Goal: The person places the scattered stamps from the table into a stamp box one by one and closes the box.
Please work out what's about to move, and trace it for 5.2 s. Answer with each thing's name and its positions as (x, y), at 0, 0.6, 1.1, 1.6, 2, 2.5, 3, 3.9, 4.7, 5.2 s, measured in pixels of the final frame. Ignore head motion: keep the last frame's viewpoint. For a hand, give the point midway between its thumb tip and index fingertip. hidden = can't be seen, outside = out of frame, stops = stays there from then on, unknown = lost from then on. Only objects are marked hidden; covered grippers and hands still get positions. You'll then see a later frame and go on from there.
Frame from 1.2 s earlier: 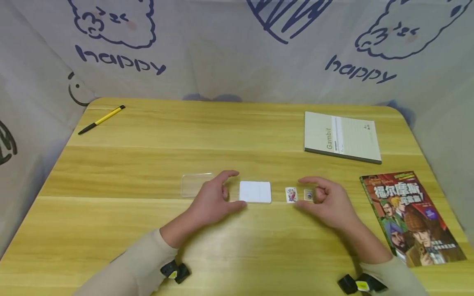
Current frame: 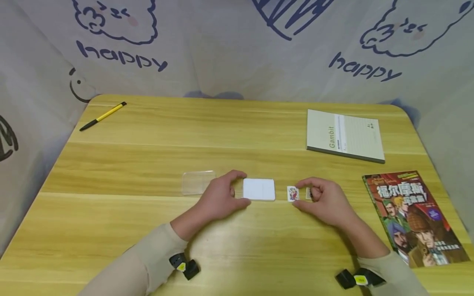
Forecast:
white stamp with red picture: (293, 193) (291, 188) (270, 184) (258, 185) (255, 186) stops
right hand: (290, 193) (289, 187) (268, 184) (256, 185) (254, 185) (253, 185) (258, 185) (295, 189) (304, 193) (305, 194)

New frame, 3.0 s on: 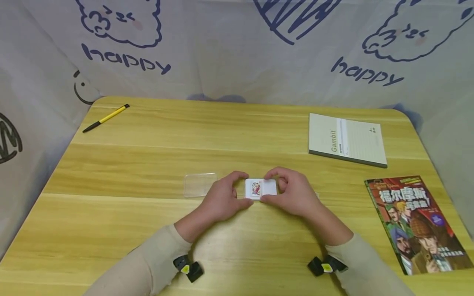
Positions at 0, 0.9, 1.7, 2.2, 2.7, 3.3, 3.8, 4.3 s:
tan stamp with dark round emblem: (313, 197) (313, 197) (312, 199) (313, 201) (314, 203) (304, 198) (286, 190) (274, 187)
right hand: (260, 188) (297, 193) (306, 196) (307, 197) (308, 201) (300, 196) (283, 189) (272, 186)

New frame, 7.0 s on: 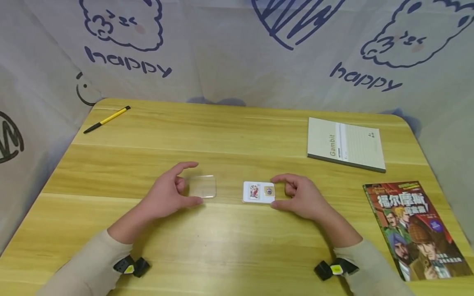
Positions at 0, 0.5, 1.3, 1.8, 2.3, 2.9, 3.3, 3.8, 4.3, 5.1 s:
clear plastic box lid: (200, 187) (200, 187) (231, 180) (257, 188) (259, 190) stops
left hand: (202, 181) (192, 186) (223, 181) (246, 186) (248, 190) stops

